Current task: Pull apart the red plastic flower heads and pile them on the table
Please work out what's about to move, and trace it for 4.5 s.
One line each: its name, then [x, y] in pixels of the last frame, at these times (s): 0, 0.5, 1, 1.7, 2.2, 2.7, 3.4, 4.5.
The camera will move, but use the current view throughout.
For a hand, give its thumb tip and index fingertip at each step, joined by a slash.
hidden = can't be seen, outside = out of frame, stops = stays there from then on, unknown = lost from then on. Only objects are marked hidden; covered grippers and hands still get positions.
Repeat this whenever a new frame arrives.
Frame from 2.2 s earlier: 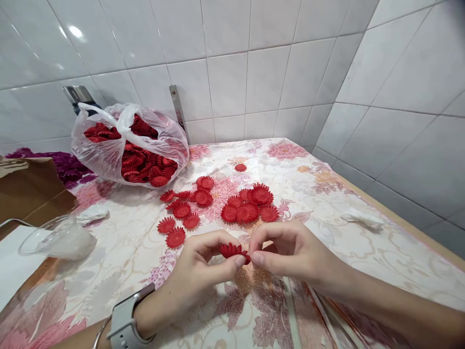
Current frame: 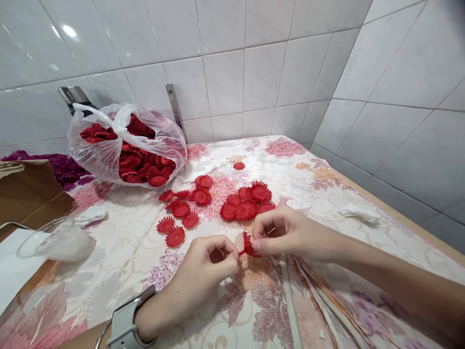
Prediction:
red plastic flower head: [246, 245] [238, 239] [242, 252] [245, 233] [248, 239] [242, 235] [246, 237] [248, 242]
red plastic flower head: [251, 246] [285, 181] [248, 213] [245, 211] stops
left hand: [242, 260]/[239, 269] [232, 253]/[226, 262] [228, 258]/[219, 268] [228, 232]/[233, 245] [238, 250]/[243, 229] [234, 247]/[250, 229] [239, 254]/[249, 231] [240, 246]/[238, 238]
right hand: [251, 250]/[259, 253] [279, 182]/[284, 185] [257, 220]/[260, 223] [244, 234]/[258, 244] [245, 244]/[253, 249] [244, 239]/[249, 242] [246, 243]/[249, 245] [250, 232]/[255, 238]

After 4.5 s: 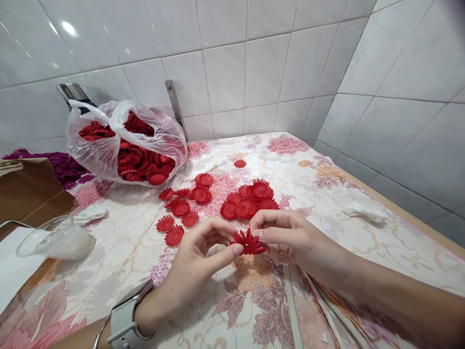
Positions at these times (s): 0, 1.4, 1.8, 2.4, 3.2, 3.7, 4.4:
red plastic flower head: hidden hidden hidden hidden [245, 225] [250, 240] [251, 240]
right hand: [250, 232]/[256, 239] [255, 216]/[250, 222] [252, 224]/[241, 216] [251, 220]/[245, 222] [248, 218]/[247, 223] [253, 233]/[252, 237] [251, 238]/[247, 240]

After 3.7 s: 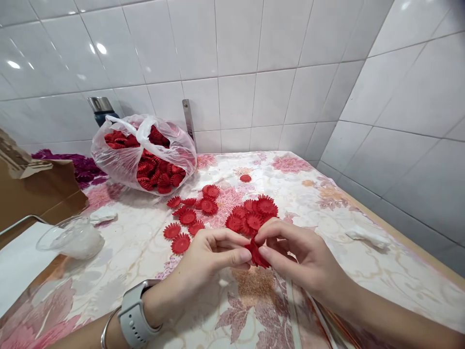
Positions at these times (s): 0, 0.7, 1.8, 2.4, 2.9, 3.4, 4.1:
left hand: [257, 257]/[253, 247] [259, 262]/[254, 253] [261, 267]/[255, 257] [256, 251]/[258, 257] [257, 252]/[260, 259] [264, 264]/[265, 263] [256, 260]/[261, 261]
right hand: [260, 246]/[259, 249] [259, 250]/[255, 252] [259, 257]/[258, 256] [261, 248]/[253, 257] [259, 245]/[256, 259] [266, 255]/[262, 266] [264, 255]/[255, 264]

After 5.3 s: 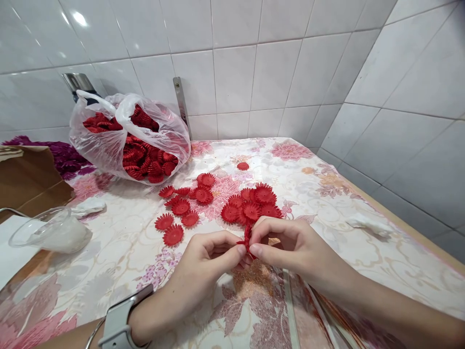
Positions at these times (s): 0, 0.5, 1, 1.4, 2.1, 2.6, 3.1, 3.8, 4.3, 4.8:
red plastic flower head: [248, 239] [248, 236] [240, 229] [239, 229] [240, 233] [243, 236] [237, 219] [225, 213] [225, 215] [230, 221]
left hand: [252, 250]/[256, 265] [242, 243]/[235, 255] [239, 236]/[238, 250] [239, 231]/[244, 240] [234, 239]/[243, 244] [239, 237]/[241, 251] [233, 229]/[233, 243] [225, 219]/[220, 231] [225, 223]/[221, 236] [230, 228]/[228, 241]

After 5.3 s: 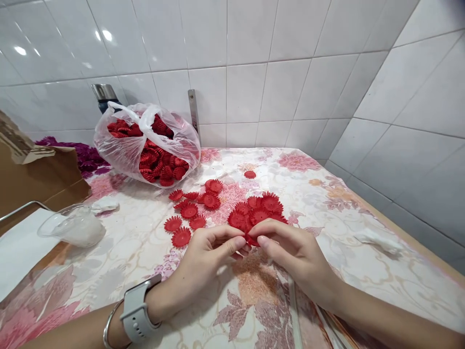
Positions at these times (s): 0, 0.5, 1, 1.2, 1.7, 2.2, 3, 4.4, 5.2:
left hand: [248, 241]/[253, 248] [252, 248]/[250, 249] [250, 239]/[249, 242] [250, 239]/[249, 242] [251, 239]/[248, 243] [252, 239]/[251, 243] [252, 253]/[250, 242] [246, 234]/[240, 226] [251, 246]/[250, 237]
right hand: [257, 238]/[251, 245] [258, 244]/[255, 248] [261, 242]/[251, 242] [259, 243]/[252, 242] [259, 246]/[253, 243] [259, 249]/[260, 254] [254, 257]/[260, 259] [263, 229]/[262, 235] [256, 238]/[256, 246]

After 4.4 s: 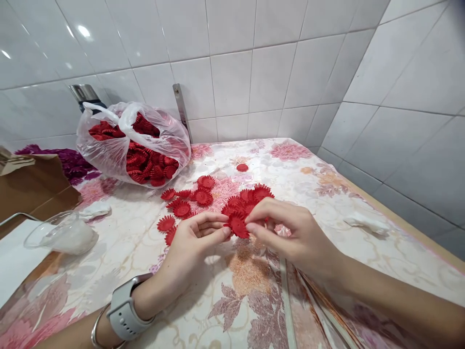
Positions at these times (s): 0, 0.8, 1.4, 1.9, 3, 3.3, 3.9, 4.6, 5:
red plastic flower head: [239, 226] [243, 235] [242, 238] [241, 238] [220, 206] [226, 213] [235, 229] [243, 236] [243, 238]
left hand: [235, 229]/[229, 221] [240, 240]/[239, 231] [246, 246]/[242, 236] [241, 242]/[237, 235] [219, 211]/[211, 205] [223, 215]/[215, 210] [236, 233]/[228, 226] [247, 249]/[238, 247] [246, 247]/[238, 246]
right hand: [250, 223]/[249, 229] [243, 232]/[244, 239] [247, 243]/[246, 251] [239, 250]/[249, 247] [262, 199]/[266, 200] [261, 206]/[264, 205] [247, 234]/[248, 241] [245, 235]/[248, 246] [244, 239]/[248, 247]

